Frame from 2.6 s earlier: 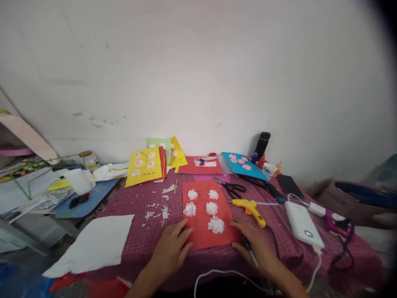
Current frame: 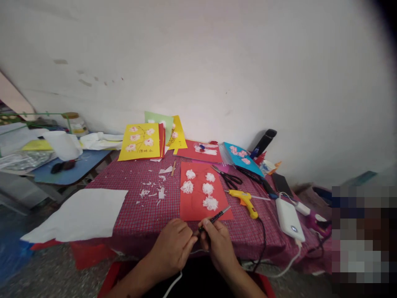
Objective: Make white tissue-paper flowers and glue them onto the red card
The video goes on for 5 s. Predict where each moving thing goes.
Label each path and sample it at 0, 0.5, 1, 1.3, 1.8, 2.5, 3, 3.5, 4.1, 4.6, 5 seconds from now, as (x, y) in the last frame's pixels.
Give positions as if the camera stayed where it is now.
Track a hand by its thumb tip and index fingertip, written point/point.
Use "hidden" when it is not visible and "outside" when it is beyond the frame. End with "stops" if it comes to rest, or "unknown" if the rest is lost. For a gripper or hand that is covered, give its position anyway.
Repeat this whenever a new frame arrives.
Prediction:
black pen with gray end: (215, 219) (257, 203) (233, 209) (227, 213) (222, 216) (214, 224) (215, 224) (216, 224) (216, 224) (238, 210) (224, 216)
pen cap piece: (197, 233) (188, 227) (192, 227) (192, 230) (194, 233) (192, 236) (193, 235) (193, 234) (189, 231) stops
left hand: (194, 237)/(192, 245) (186, 233)/(183, 243) (188, 233)/(185, 242) (190, 236)/(186, 243) (191, 238)/(187, 245) (190, 240)/(188, 247) (192, 240)/(188, 245) (190, 237)/(188, 245) (195, 241)/(192, 251) (187, 232)/(183, 235) (188, 234)/(185, 237)
right hand: (205, 218)/(199, 227) (240, 200)/(235, 206) (224, 210)/(221, 211) (215, 215)/(213, 216) (209, 220)/(208, 222) (200, 230)/(199, 230) (203, 229)/(199, 230) (201, 225)/(202, 235) (199, 228)/(197, 237) (225, 209)/(224, 215) (209, 219)/(209, 218)

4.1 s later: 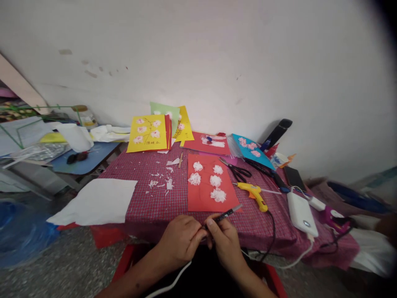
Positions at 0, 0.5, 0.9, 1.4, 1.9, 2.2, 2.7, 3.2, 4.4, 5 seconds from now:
black pen with gray end: (224, 215) (248, 202) (233, 208) (221, 215) (219, 217) (219, 218) (221, 216) (225, 215) (227, 212) (226, 211)
left hand: (204, 231)/(200, 240) (195, 222)/(191, 225) (196, 224)/(192, 227) (197, 227)/(193, 230) (197, 229)/(193, 231) (197, 230)/(193, 232) (199, 230)/(197, 232) (198, 228)/(197, 235) (201, 226)/(200, 240) (197, 224)/(198, 230)
right hand: (207, 219)/(205, 227) (234, 202)/(232, 207) (218, 211)/(217, 209) (206, 220)/(204, 218) (203, 226)/(202, 221) (202, 227)/(200, 223) (205, 221)/(202, 223) (207, 220)/(205, 225) (208, 220)/(207, 224) (207, 216)/(206, 223)

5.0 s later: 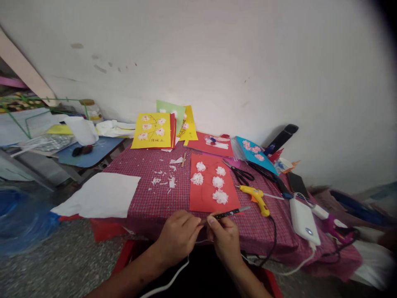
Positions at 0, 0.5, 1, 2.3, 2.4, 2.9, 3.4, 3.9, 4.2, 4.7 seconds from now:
black pen with gray end: (229, 213) (236, 210) (233, 210) (245, 202) (246, 202) (244, 203) (241, 205) (240, 207) (237, 208) (238, 211)
pen cap piece: (203, 222) (199, 223) (195, 217) (197, 199) (198, 198) hidden hidden hidden hidden hidden
left hand: (199, 224)/(200, 230) (200, 227)/(198, 235) (198, 220)/(198, 224) (199, 198)/(197, 195) (200, 199)/(198, 194) (199, 187)/(198, 192) (226, 211)/(217, 204) (224, 210)/(219, 209) (221, 211)/(218, 211) (221, 215)/(219, 215)
right hand: (209, 217)/(207, 224) (217, 213)/(217, 220) (218, 212)/(216, 216) (235, 201)/(230, 209) (236, 201)/(230, 208) (233, 201)/(228, 208) (231, 202)/(225, 213) (232, 204)/(223, 214) (231, 203)/(222, 216) (232, 208)/(227, 221)

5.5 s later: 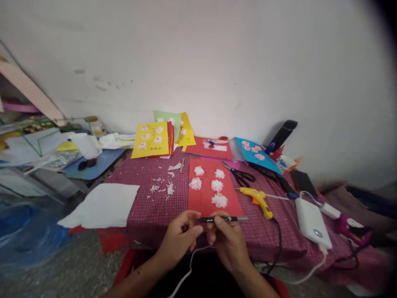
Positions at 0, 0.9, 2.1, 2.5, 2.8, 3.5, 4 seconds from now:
black pen with gray end: (223, 219) (232, 197) (205, 199) (205, 199) (205, 199) (208, 196) (208, 197)
left hand: (201, 227)/(199, 222) (190, 234)/(201, 225) (191, 232)/(199, 229) stops
right hand: (216, 217)/(213, 217) (222, 196)/(222, 193) (199, 198)/(196, 195) (199, 198)/(196, 195) (199, 198)/(197, 197) (201, 196)/(199, 194) (201, 196)/(199, 195)

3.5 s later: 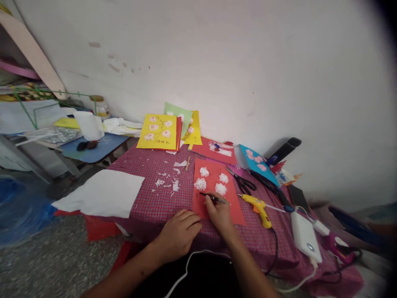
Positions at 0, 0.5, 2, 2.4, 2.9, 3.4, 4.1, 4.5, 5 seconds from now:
right hand: (207, 196)/(204, 194) (208, 197)/(205, 195) (209, 198)/(206, 198) (211, 197)/(208, 197) (207, 201)/(205, 200) stops

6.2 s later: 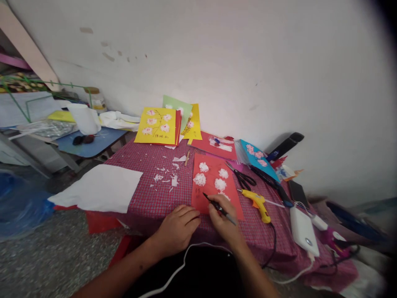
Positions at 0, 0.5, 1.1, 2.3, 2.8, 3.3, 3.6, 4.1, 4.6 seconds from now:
black pen with gray end: (219, 208) (215, 206) (213, 207) (216, 205) (223, 207) (226, 210) (233, 215) (221, 216) (215, 211)
left hand: (195, 226)/(203, 223) (195, 226)/(202, 224) (195, 226)/(202, 223) (194, 226)/(202, 224) (194, 225)/(203, 223) (193, 224)/(204, 221) (194, 210)/(201, 201) (190, 211)/(199, 201) (191, 213)/(199, 201)
right hand: (211, 204)/(208, 201) (207, 202)/(204, 202) (205, 205)/(202, 205) (208, 203)/(205, 205) (213, 203)/(211, 204) (217, 207)/(215, 205) (221, 210)/(219, 207) (210, 213)/(209, 213) (206, 210)/(204, 210)

